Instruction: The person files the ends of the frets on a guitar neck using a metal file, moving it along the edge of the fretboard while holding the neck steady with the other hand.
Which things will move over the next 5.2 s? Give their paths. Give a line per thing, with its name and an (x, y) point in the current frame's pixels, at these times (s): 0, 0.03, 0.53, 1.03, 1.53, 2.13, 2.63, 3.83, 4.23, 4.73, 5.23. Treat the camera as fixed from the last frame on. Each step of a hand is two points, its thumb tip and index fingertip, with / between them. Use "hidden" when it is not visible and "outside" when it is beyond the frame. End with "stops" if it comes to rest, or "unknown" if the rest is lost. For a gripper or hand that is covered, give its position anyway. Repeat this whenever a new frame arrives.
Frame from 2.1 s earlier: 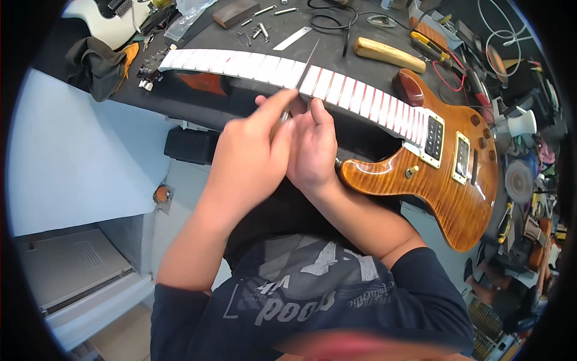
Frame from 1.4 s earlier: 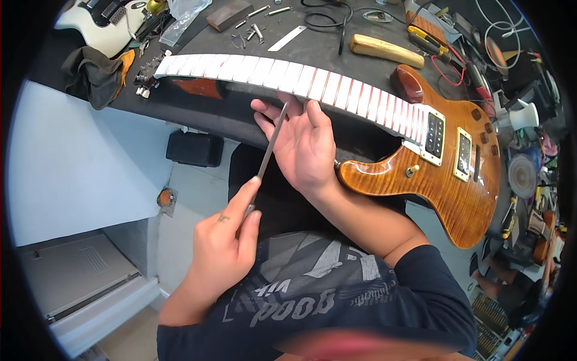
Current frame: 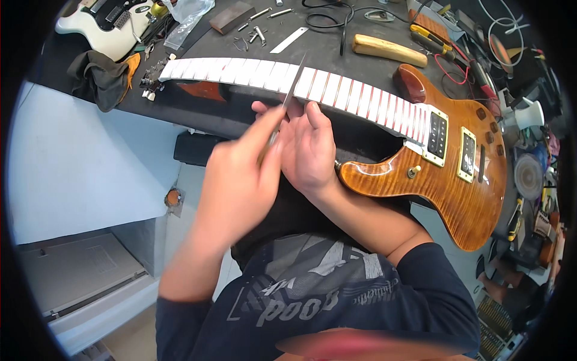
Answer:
metal file with wooden handle: (284, 107) (288, 95) (288, 82) (291, 78) (291, 82) (270, 144) (271, 169) (290, 87) stops
left hand: (274, 149)/(277, 113) (279, 130)/(281, 97) (282, 116)/(283, 87) (279, 115)/(282, 80) (280, 118)/(281, 89) (265, 183)/(265, 144) (271, 210)/(269, 171) (283, 115)/(286, 86) (279, 117)/(282, 88) (278, 112)/(281, 86) (281, 109)/(284, 80)
right hand: (315, 100)/(280, 80) (315, 100)/(279, 80) (309, 101)/(271, 83) (305, 102)/(268, 86) (311, 102)/(274, 80) (313, 102)/(278, 82) (320, 100)/(282, 78) (306, 103)/(268, 92) (306, 100)/(270, 85) (305, 101)/(267, 94) (305, 100)/(267, 88)

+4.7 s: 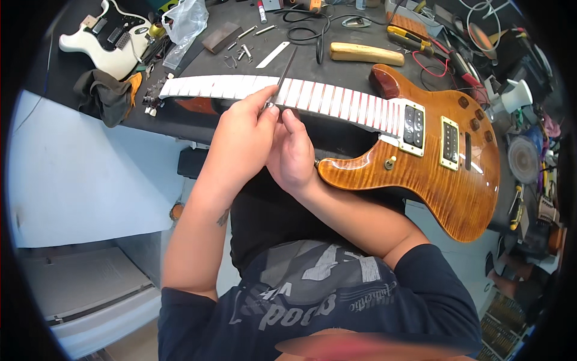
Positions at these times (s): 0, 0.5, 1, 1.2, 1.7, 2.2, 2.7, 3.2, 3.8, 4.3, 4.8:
metal file with wooden handle: (275, 91) (276, 94) (220, 160) (217, 118) (223, 116) (233, 102) (241, 98) (228, 107) (250, 156) (255, 163) (258, 158)
left hand: (267, 118)/(271, 95) (271, 115)/(274, 89) (222, 188)/(217, 159) (222, 144)/(213, 116) (228, 142)/(214, 112) (237, 126)/(229, 100) (249, 114)/(237, 89) (238, 128)/(228, 105) (243, 189)/(243, 162) (249, 194)/(250, 166) (255, 183)/(256, 155)
right hand: (292, 107)/(258, 103) (292, 107)/(258, 97) (303, 110)/(277, 88) (304, 115)/(279, 88) (299, 122)/(279, 96) (298, 114)/(280, 90) (286, 107)/(279, 91) (286, 213)/(271, 182) (414, 113)/(400, 90) (326, 121)/(298, 92) (320, 123)/(289, 95)

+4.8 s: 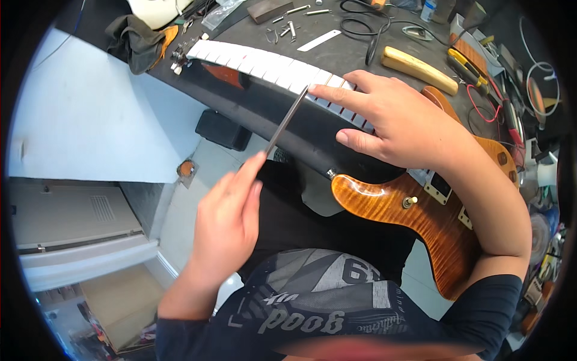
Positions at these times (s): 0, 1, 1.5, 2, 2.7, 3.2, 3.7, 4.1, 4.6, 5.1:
metal file with wooden handle: (268, 151) (305, 85) (306, 84) (304, 98) (269, 165) (264, 161) (277, 134) (266, 155) (273, 137) (300, 96)
left hand: (258, 177)/(266, 147) (285, 120)/(295, 92) (290, 119)/(303, 84) (290, 131)/(296, 101) (254, 197)/(263, 167) (252, 186)/(257, 156) (265, 167)/(271, 133) (258, 178)/(264, 146) (261, 167)/(269, 135) (285, 129)/(295, 98)
right hand: (345, 130)/(319, 89) (347, 129)/(322, 90) (346, 130)/(323, 89) (351, 129)/(324, 87) (351, 139)/(321, 92) (353, 139)/(315, 95) (352, 135)/(315, 95) (353, 134)/(316, 94) (351, 132)/(318, 89) (351, 125)/(326, 78)

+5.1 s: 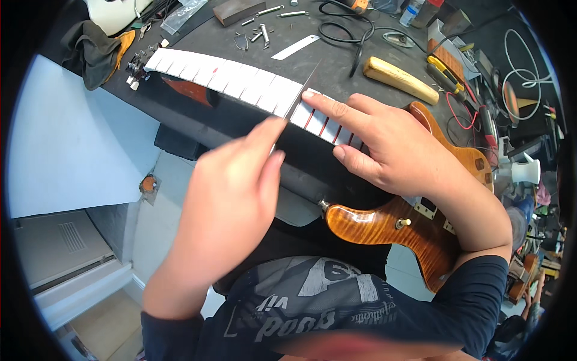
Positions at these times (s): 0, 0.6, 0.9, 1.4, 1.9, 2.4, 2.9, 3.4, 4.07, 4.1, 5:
metal file with wooden handle: (286, 119) (239, 206) (268, 202) (290, 158) (266, 199) (262, 198) (271, 172) (289, 141) (260, 197) (263, 187) (265, 187)
left hand: (270, 158)/(279, 122) (233, 245)/(227, 211) (255, 244)/(263, 210) (267, 201)/(279, 165) (258, 228)/(265, 193) (252, 228)/(259, 192) (262, 206)/(267, 171) (269, 178)/(279, 140) (248, 230)/(257, 195) (253, 220)/(262, 185) (248, 227)/(254, 188)
right hand: (341, 148)/(312, 96) (352, 146)/(329, 93) (359, 148)/(327, 117) (360, 148)/(325, 111) (356, 149)/(319, 113) (355, 152)/(317, 116) (356, 150)/(319, 112) (357, 151)/(320, 112) (359, 156)/(320, 119) stops

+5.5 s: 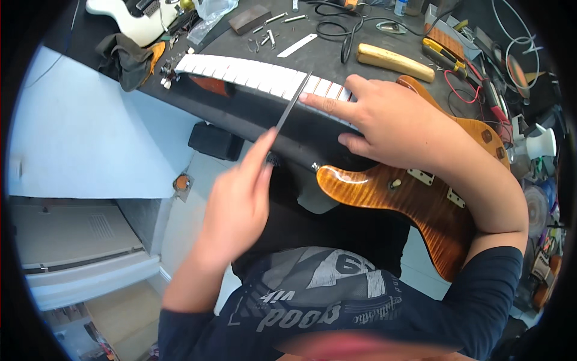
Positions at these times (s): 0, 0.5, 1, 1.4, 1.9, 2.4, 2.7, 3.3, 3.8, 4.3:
metal file with wooden handle: (277, 129) (259, 162) (256, 168) (262, 154) (258, 171) (258, 168) (290, 101) (257, 165) (257, 160) (262, 140)
left hand: (264, 167)/(271, 131) (252, 194)/(258, 156) (250, 195)/(252, 163) (255, 185)/(263, 148) (250, 203)/(254, 165) (249, 201)/(253, 164) (275, 140)/(280, 112) (251, 187)/(256, 153) (247, 191)/(252, 157) (255, 170)/(261, 131)
right hand: (345, 130)/(305, 97) (340, 128)/(304, 96) (338, 125)/(304, 92) (343, 127)/(308, 92) (340, 127)/(305, 91) (337, 127)/(304, 91) (346, 124)/(314, 88) (339, 127)/(304, 91) stops

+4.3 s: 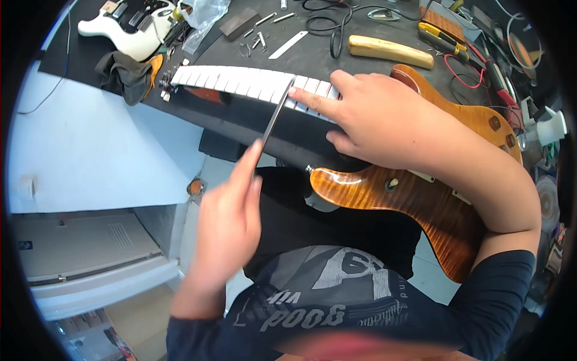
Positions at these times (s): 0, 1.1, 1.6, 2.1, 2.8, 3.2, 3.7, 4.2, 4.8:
metal file with wooden handle: (263, 141) (292, 85) (292, 87) (289, 91) (269, 140) (259, 170) (264, 154) (270, 134) (244, 151)
left hand: (258, 171)/(261, 132) (278, 113)/(288, 80) (278, 115)/(286, 84) (279, 119)/(285, 89) (260, 169)/(265, 134) (256, 199)/(257, 162) (260, 182)/(261, 145) (263, 166)/(265, 128) (235, 192)/(239, 156)

